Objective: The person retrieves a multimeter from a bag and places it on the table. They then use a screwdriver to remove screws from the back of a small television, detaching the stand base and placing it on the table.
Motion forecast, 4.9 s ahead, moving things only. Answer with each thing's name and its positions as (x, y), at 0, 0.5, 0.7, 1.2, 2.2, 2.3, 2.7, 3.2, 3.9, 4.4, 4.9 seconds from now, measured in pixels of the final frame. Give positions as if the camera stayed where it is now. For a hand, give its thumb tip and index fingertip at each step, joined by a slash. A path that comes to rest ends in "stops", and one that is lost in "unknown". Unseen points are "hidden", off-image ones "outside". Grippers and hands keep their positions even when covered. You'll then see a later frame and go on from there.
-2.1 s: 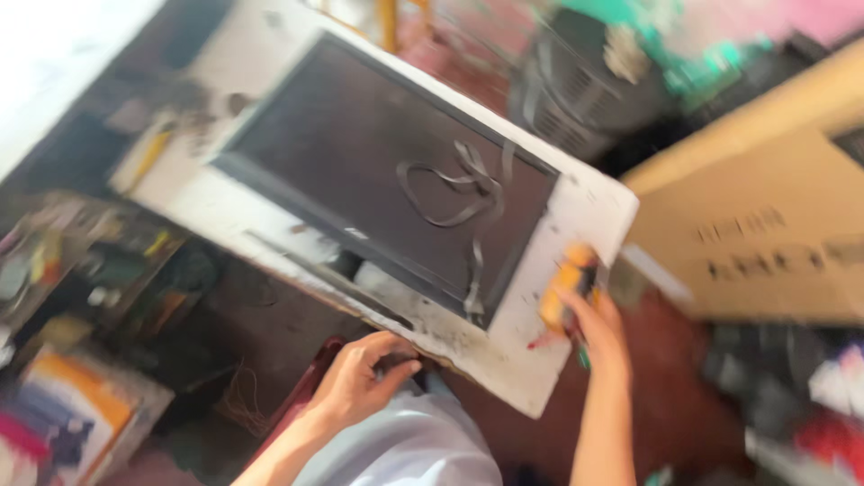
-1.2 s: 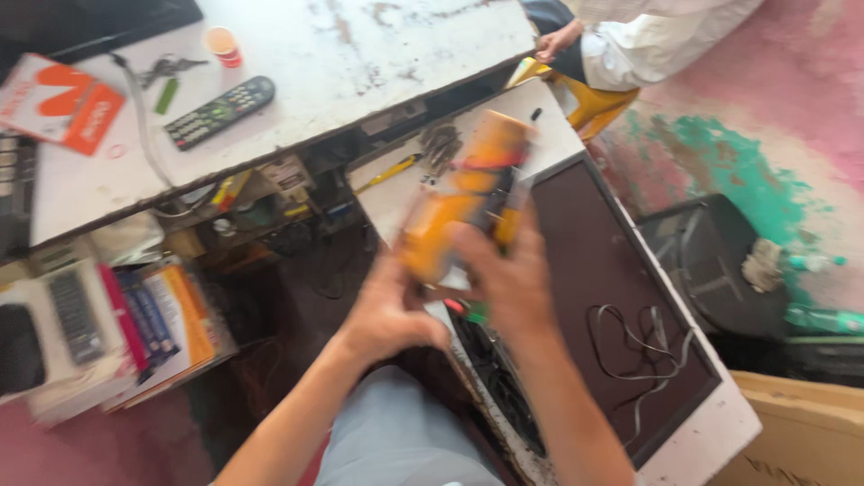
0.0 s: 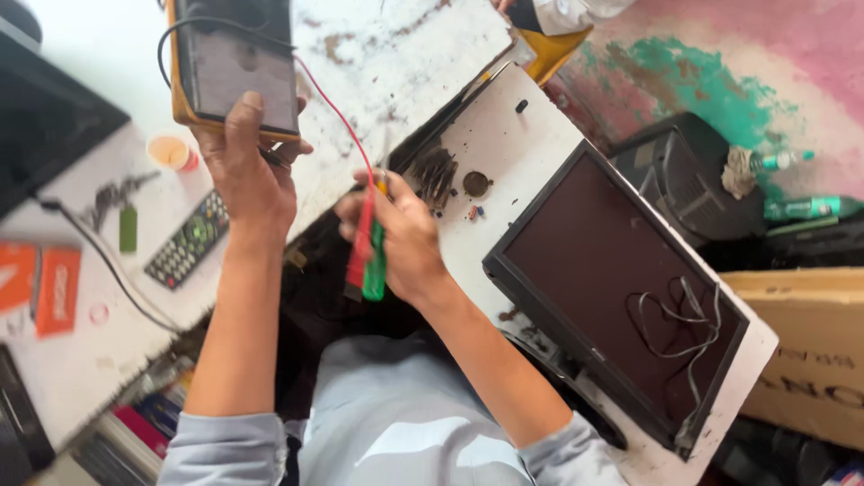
yellow analog multimeter with leads: (236, 61) (244, 6) (268, 13) (256, 16) (256, 16) (256, 16) (256, 16) (256, 16) hidden hidden hidden
green-handled screwdriver: (378, 236) (394, 206) (466, 222) (415, 298) (534, 104) (531, 110) (470, 179) (472, 169) (669, 387) outside (723, 456)
small black flat-screen television: (618, 297) (618, 297) (618, 297) (618, 297) (618, 297) (618, 297) (618, 297) (618, 297) (618, 297) (601, 278) (606, 277)
left hand: (249, 102)/(223, 70) (240, 17)/(264, 20) (268, 39)/(280, 46) (458, 221)/(482, 214) (427, 232)/(441, 216) (399, 238)/(409, 223) (379, 240)/(388, 233) (407, 231)/(412, 224) (462, 218)/(466, 207) (496, 217)/(505, 230) (509, 223)/(508, 225)
right hand: (376, 189)/(362, 181) (380, 201)/(379, 209) (456, 215)/(459, 215) (410, 303)/(416, 309) (530, 109)/(539, 105) (522, 111)/(530, 108) (464, 193)/(470, 191) (460, 174)/(464, 174) (707, 352)/(697, 344) (704, 466)/(702, 466) (702, 425)/(725, 434)

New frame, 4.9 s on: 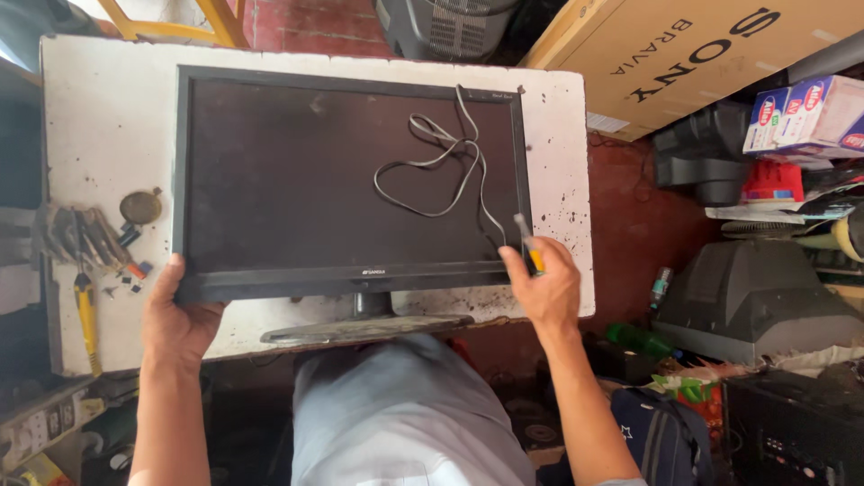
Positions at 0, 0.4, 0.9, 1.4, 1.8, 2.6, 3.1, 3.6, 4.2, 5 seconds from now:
green-handled screwdriver: (536, 259) (560, 90) (609, 361) (587, 398) (529, 253) (362, 273) (695, 234) (647, 259) (595, 236) (603, 243)
small black flat-screen television: (351, 182) (350, 191) (353, 186) (347, 186) (353, 191) (151, 141) (427, 107) (481, 201) (445, 192) (436, 225)
left hand: (176, 258)/(201, 244) (173, 258)/(200, 235) (158, 243)/(199, 224) (176, 242)/(200, 229) (178, 246)/(193, 233) (160, 236)/(111, 204) (678, 213)/(587, 116) (306, 238)/(303, 199) (335, 285)/(303, 240) (307, 333)/(292, 303)
right hand: (503, 250)/(528, 236) (541, 87)/(540, 116) (588, 355)/(585, 354) (577, 413)/(566, 408) (516, 248)/(518, 237) (340, 260)/(331, 252) (714, 241)/(623, 207) (626, 261)/(626, 263) (584, 229)/(581, 241) (588, 234)/(586, 252)

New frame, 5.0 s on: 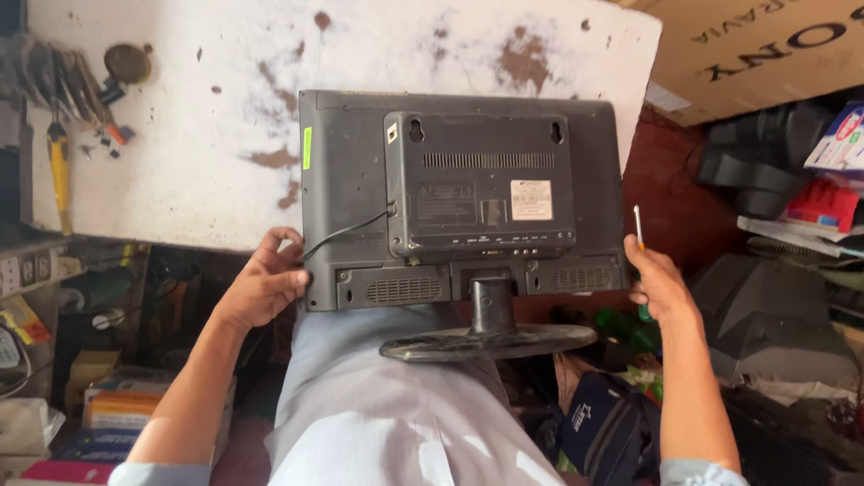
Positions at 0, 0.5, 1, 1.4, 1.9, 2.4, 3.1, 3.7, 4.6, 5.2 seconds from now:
green-handled screwdriver: (641, 257) (634, 270) (585, 264) (586, 253) (525, 247) (409, 278) (371, 265) (364, 284) (369, 275) (374, 281)
small black flat-screen television: (466, 196) (472, 197) (443, 164) (452, 153) (436, 152) stops
left hand: (306, 279)/(297, 244) (319, 272)/(316, 266) (282, 209)/(284, 216) (291, 187)/(288, 205) (250, 273)/(238, 251) (341, 272)/(349, 250) (379, 259)/(389, 239) (387, 254)/(396, 242) stops
right hand: (628, 243)/(620, 262) (608, 255)/(610, 268) (565, 240)/(568, 261) (568, 227)/(568, 251) (528, 278)/(540, 249) (415, 282)/(417, 270) (372, 275)/(383, 267) (374, 286)/(358, 273) (378, 280)/(364, 259) (387, 280)/(358, 252)

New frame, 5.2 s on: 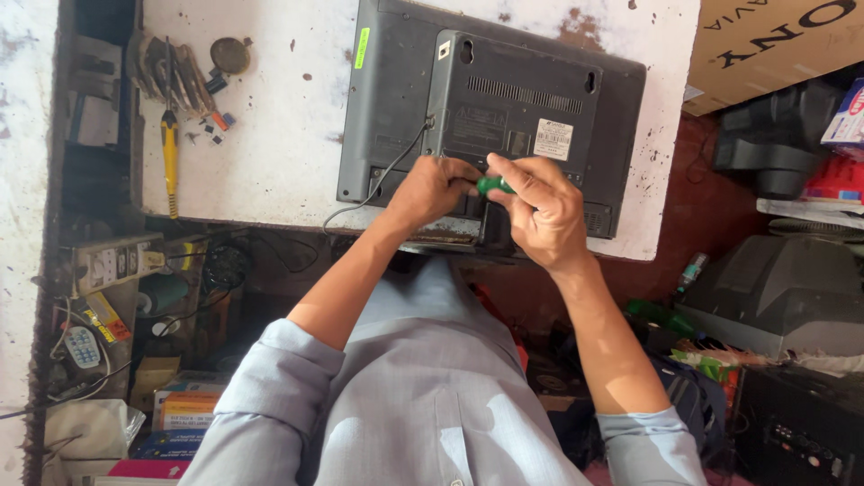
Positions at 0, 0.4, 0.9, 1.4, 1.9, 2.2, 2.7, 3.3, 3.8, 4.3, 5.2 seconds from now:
green-handled screwdriver: (491, 185) (491, 180) (506, 166) (505, 163) (503, 156) (553, 130) (409, 143) (393, 164) hidden hidden (375, 151)
left hand: (471, 188)/(482, 177) (481, 189)/(483, 167) (474, 182)/(463, 175) (465, 175)/(459, 176) (466, 176)/(459, 176) (464, 174)/(456, 174) (333, 221)/(331, 206) (363, 185)/(367, 160) (371, 167)/(368, 162) (381, 159)/(368, 160) (382, 160)/(386, 146)
right hand: (499, 186)/(481, 154) (490, 182)/(486, 152) (479, 174)/(489, 154) (477, 168)/(478, 140) (475, 164)/(485, 142) (514, 134)/(533, 114) (382, 150)/(382, 141) (369, 167)/(373, 152) (352, 118)/(359, 148) (358, 120)/(349, 131) (370, 141)/(404, 134)

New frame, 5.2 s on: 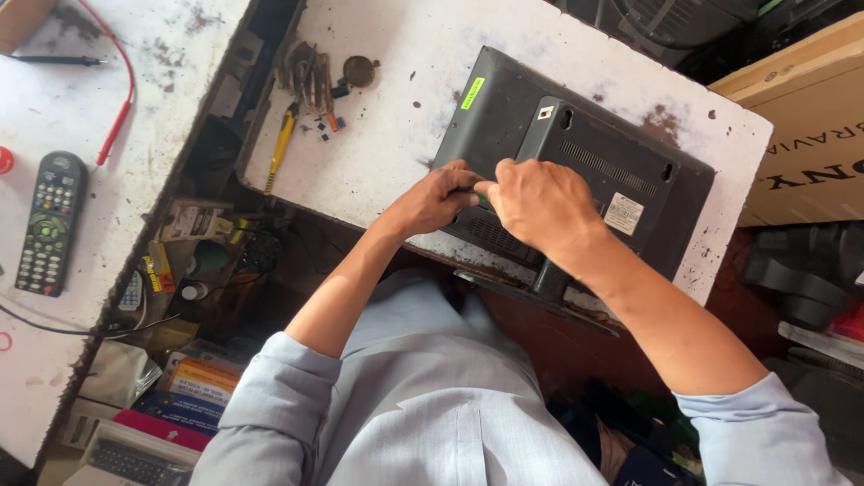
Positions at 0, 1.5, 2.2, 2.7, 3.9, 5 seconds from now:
green-handled screwdriver: (482, 197) (507, 165) (518, 206) (601, 215) (556, 214) (546, 204)
left hand: (476, 203)/(482, 191) (481, 180)/(474, 170) (469, 214)/(468, 208) (358, 187)/(358, 173) (487, 224)/(488, 208) (524, 206)/(531, 200)
right hand: (481, 188)/(513, 190) (478, 173)/(490, 157) (490, 206)/(495, 190) (568, 210)/(588, 196) (543, 212)/(569, 201) (533, 194)/(554, 167)

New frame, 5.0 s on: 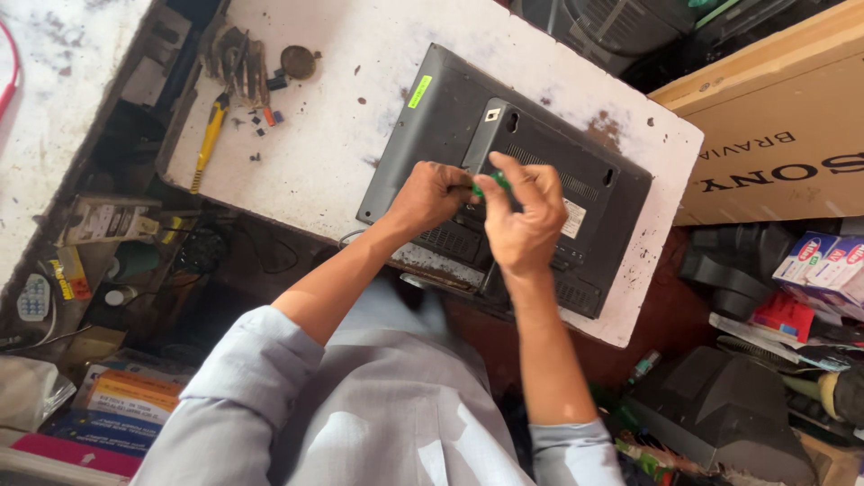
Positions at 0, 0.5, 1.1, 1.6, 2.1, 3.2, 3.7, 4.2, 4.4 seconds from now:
green-handled screwdriver: (489, 186) (493, 188) (491, 184) (492, 173) (503, 179) (622, 233) (671, 309) (651, 284) (630, 262)
left hand: (473, 193)/(480, 187) (488, 204)/(464, 195) (472, 191)/(488, 179) (477, 189)/(471, 174) (472, 189)/(466, 178) (460, 190)/(453, 193) (484, 175)/(482, 171) (561, 230)/(571, 230) (661, 287)/(681, 255)
right hand: (476, 177)/(494, 149) (492, 190)/(488, 163) (485, 190)/(481, 156) (469, 184)/(483, 164) (473, 181)/(488, 159) (596, 222)/(610, 217) (649, 292)/(667, 294) (631, 272)/(646, 270) (620, 269)/(630, 259)

